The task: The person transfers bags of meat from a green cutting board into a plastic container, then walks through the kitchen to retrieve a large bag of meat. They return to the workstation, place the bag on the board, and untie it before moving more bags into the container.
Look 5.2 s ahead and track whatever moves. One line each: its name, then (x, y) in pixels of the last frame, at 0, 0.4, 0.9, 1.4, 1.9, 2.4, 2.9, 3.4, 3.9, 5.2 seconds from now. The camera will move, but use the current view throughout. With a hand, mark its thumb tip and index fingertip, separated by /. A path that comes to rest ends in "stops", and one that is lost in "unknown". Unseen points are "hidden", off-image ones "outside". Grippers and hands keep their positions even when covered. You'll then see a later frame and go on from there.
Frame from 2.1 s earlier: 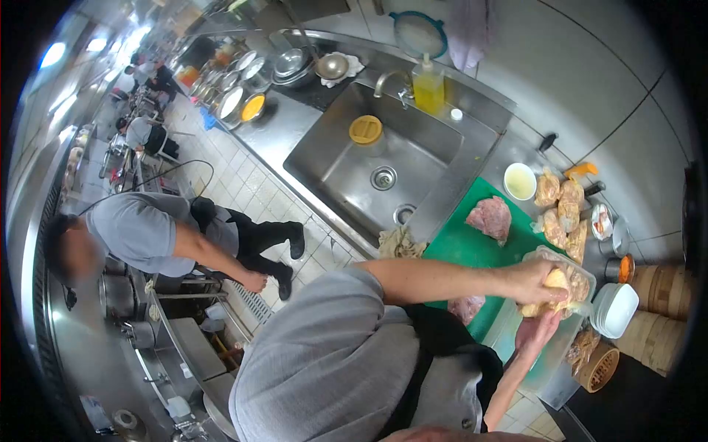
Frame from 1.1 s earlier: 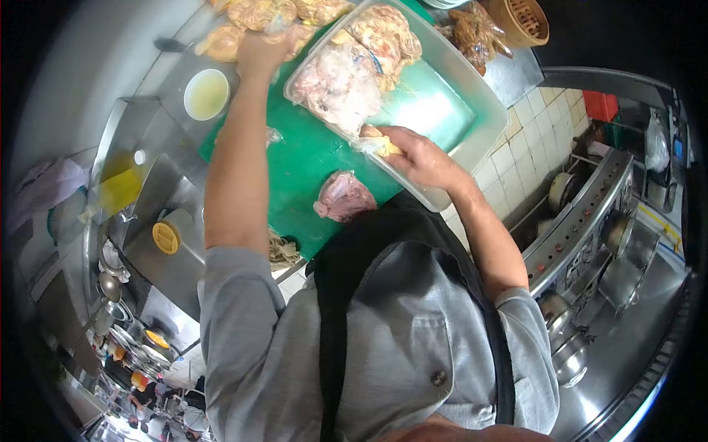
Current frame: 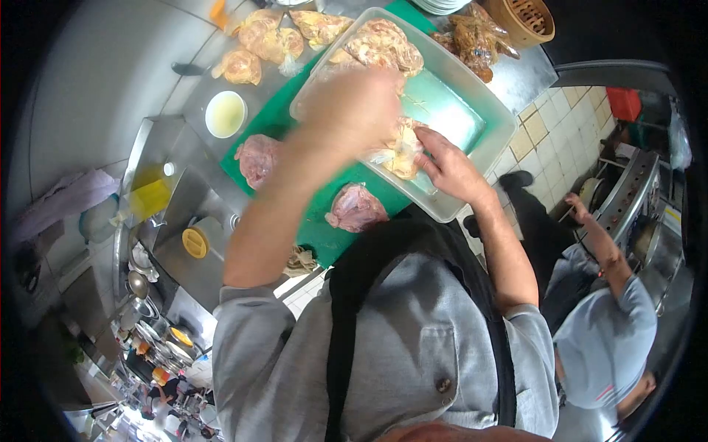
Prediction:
bag of yellow chicken: (369, 112) (395, 134) stops
bag of yellow chicken: (279, 44) (289, 45) (393, 60) (400, 89) (405, 108) (404, 111) (408, 114) (412, 118) stops
bag of pink meat: (357, 208) (357, 208) (357, 208) (357, 208) (361, 208) (337, 191) (409, 110) (431, 103) stops
bag of pink meat: (258, 159) (258, 159) (258, 159) (258, 159) (258, 159) (258, 159) (258, 159) (258, 159) (268, 159) (455, 92)
left hand: (389, 94)/(389, 84) (278, 47)/(280, 27) (369, 59)/(391, 23) (412, 137)/(420, 129) (348, 224)/(362, 198) (321, 207)/(320, 187) (386, 123)/(405, 90) (411, 100)/(431, 93) (272, 159)/(252, 136) (461, 97)/(461, 86)
right hand: (419, 151)/(417, 127) (416, 157)/(415, 127) (414, 158)/(412, 131) (440, 144)/(435, 128) (424, 123)/(426, 93) (421, 134)/(417, 113) (424, 136)/(420, 119) (431, 145)/(425, 118) (429, 146)/(426, 117) (431, 148)/(431, 118)

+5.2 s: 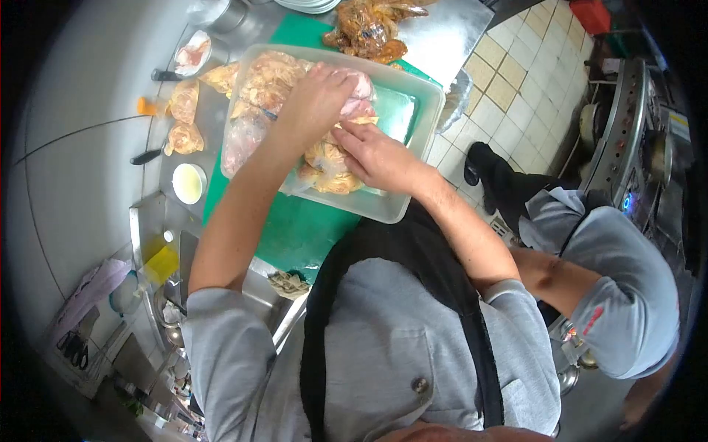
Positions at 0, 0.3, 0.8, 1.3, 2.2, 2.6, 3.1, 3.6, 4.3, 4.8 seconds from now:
bag of yellow chicken: (221, 78) (221, 78) (221, 78) (221, 78) (213, 100) (263, 156) (343, 115) (334, 119) (310, 125) (306, 133)
bag of yellow chicken: (184, 138) (184, 138) (184, 138) (184, 138) (184, 138) (184, 138) (189, 136) (175, 154) (315, 165) (300, 184)
left hand: (357, 93)/(353, 81) (336, 87)/(339, 81) (283, 221)/(283, 219) (164, 170)/(158, 165) (214, 114)/(198, 101) (255, 214)/(245, 184) (195, 126)/(182, 129) (184, 160)/(165, 142) (314, 194)/(319, 172) (181, 125)/(165, 115)
right hand: (349, 157)/(338, 127) (353, 159)/(341, 133) (363, 199)/(359, 188) (350, 183)/(346, 176) (368, 161)/(361, 141) (267, 183)/(268, 139) (342, 133)/(341, 98) (334, 129)/(335, 99) (315, 142)/(309, 105) (332, 135)/(324, 100)

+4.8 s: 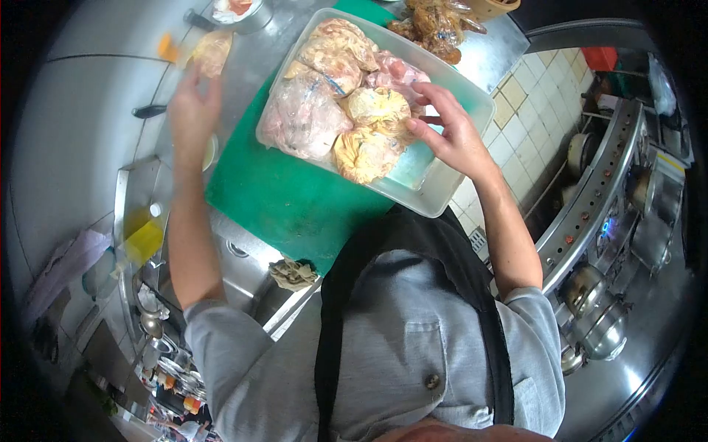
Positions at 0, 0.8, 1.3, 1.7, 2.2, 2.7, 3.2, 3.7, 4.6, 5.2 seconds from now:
clear plastic container: (376, 110) (376, 110) (376, 110) (376, 110) (376, 110) (379, 119) (381, 119) (381, 119) (402, 125) (381, 116)
bag of yellow chicken: (211, 52) (206, 60) (387, 124) (402, 127) (382, 137) (382, 137) (382, 137) hidden hidden hidden
left hand: (217, 73)/(198, 59) (198, 75)/(191, 68) (357, 131)/(373, 103) (388, 153)/(406, 115) (422, 158)/(431, 139) (397, 156)/(389, 147) (400, 158)/(395, 152) (443, 166)/(450, 148) (499, 162)/(486, 137) (483, 155)/(468, 143)
right hand: (412, 121)/(410, 84) (397, 129)/(387, 127) (405, 134)/(397, 123) (406, 135)/(404, 126) (452, 168)/(445, 151) (431, 204)/(424, 198) (479, 217)/(475, 208) (506, 213)/(503, 204) (545, 175)/(539, 168) (551, 128)/(546, 124)

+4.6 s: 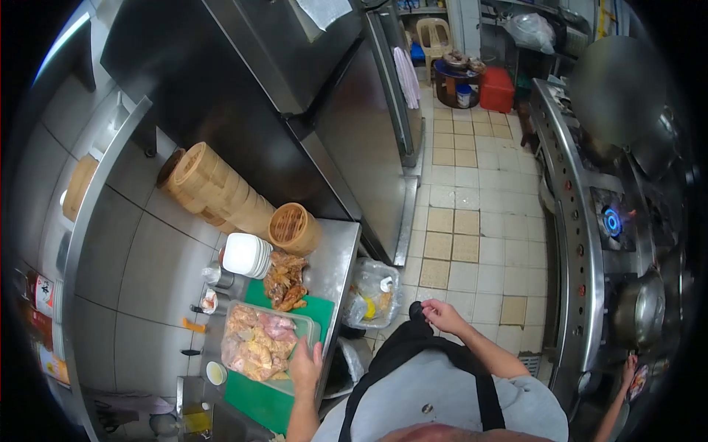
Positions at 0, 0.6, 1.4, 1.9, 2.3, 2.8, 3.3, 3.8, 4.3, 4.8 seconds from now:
left hand: (318, 343)/(303, 334) (321, 342)/(317, 339) (313, 319)/(302, 322) (334, 318)/(297, 317) (336, 317)/(300, 321) (335, 317)/(300, 317) (328, 328)/(301, 323) (297, 347)/(291, 343) (296, 350)/(302, 353) (293, 345)/(291, 332)
right hand: (426, 308)/(422, 305) (425, 259)/(424, 259) (429, 224)/(424, 223) (460, 211)/(461, 213) (456, 213)/(456, 215) (459, 215)/(460, 217) (442, 229)/(440, 232) (343, 302)/(337, 302) (303, 345)/(291, 351) (310, 339)/(302, 343)

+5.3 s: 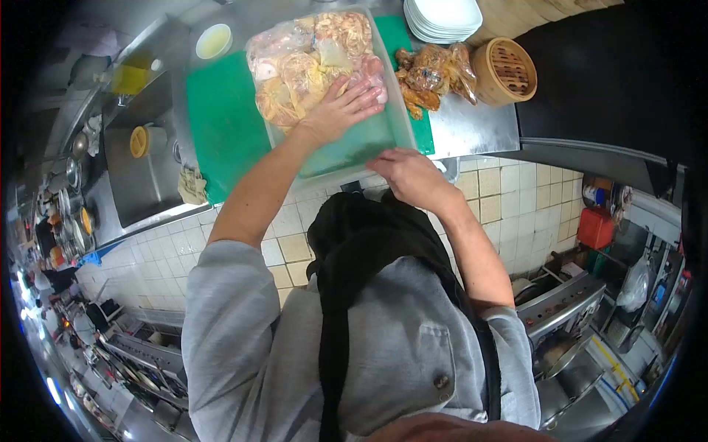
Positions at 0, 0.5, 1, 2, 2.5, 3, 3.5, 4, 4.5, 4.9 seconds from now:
clear plastic container: (330, 97) (339, 95) (347, 94) (334, 99) (342, 95) (339, 90) (333, 102) (337, 106) (337, 106) hidden
bag of brown roasted meat: (427, 69) (427, 69) (423, 45) (456, 112) (450, 116) (452, 119) (452, 119) (452, 119) (452, 119) hidden
left hand: (352, 113)/(382, 102) (418, 72)/(418, 46) (427, 51)/(407, 35) (293, 142)/(272, 117) (288, 143)/(275, 116) (283, 143)/(263, 123) (243, 166)/(266, 149) (368, 201)/(364, 206) (451, 226)/(439, 224) (550, 196)/(540, 191)
right hand: (389, 174)/(375, 164) (400, 171)/(391, 158) (456, 161)/(454, 144) (465, 110)/(472, 92) (454, 138)/(469, 117) (478, 179)/(476, 171) (475, 235)/(474, 229) (504, 265)/(501, 260) (530, 292)/(525, 288) (559, 282)/(553, 281)

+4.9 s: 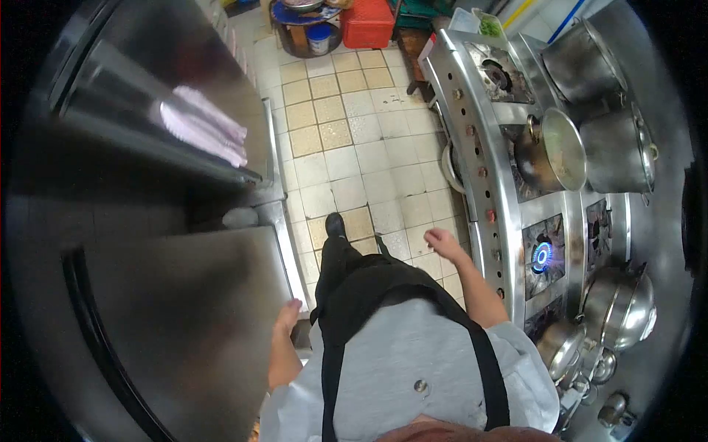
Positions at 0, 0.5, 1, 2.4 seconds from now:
left hand: (298, 298)/(299, 299) (294, 131)/(290, 133) (289, 163)/(288, 171) outside
right hand: (425, 233)/(425, 233) (433, 170)/(433, 173) (429, 68)/(430, 75) (420, 13)/(418, 16)

